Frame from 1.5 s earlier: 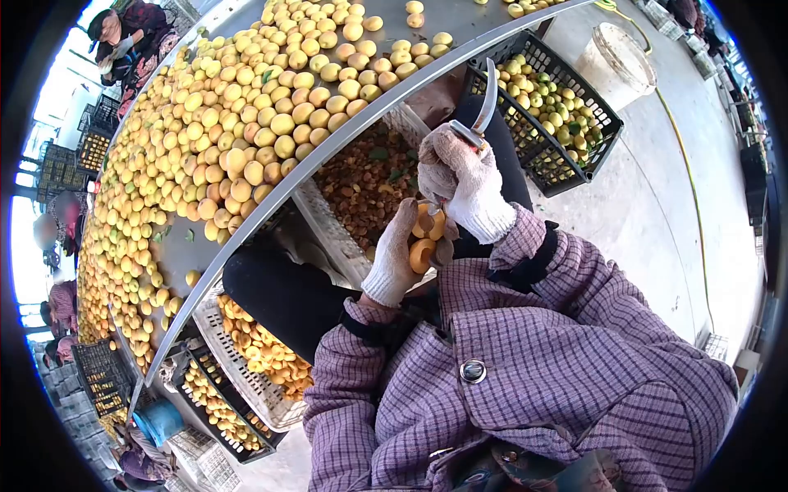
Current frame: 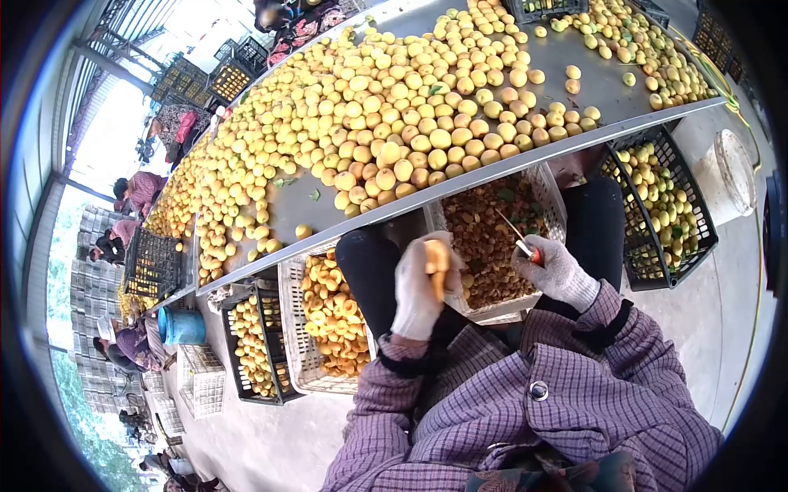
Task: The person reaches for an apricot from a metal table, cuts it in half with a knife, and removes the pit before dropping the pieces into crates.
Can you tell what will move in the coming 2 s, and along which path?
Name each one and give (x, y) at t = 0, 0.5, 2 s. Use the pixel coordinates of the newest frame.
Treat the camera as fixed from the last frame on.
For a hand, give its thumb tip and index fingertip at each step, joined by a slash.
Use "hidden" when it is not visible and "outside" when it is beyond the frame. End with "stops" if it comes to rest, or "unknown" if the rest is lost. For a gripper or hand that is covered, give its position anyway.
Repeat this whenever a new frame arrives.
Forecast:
small curved knife: (520, 237) (519, 235) (533, 227)
left hand: (413, 240)/(444, 239) (395, 151)/(380, 138) (515, 239)/(515, 218)
right hand: (514, 271)/(518, 260) (523, 260)/(524, 245) (525, 245)/(520, 245)

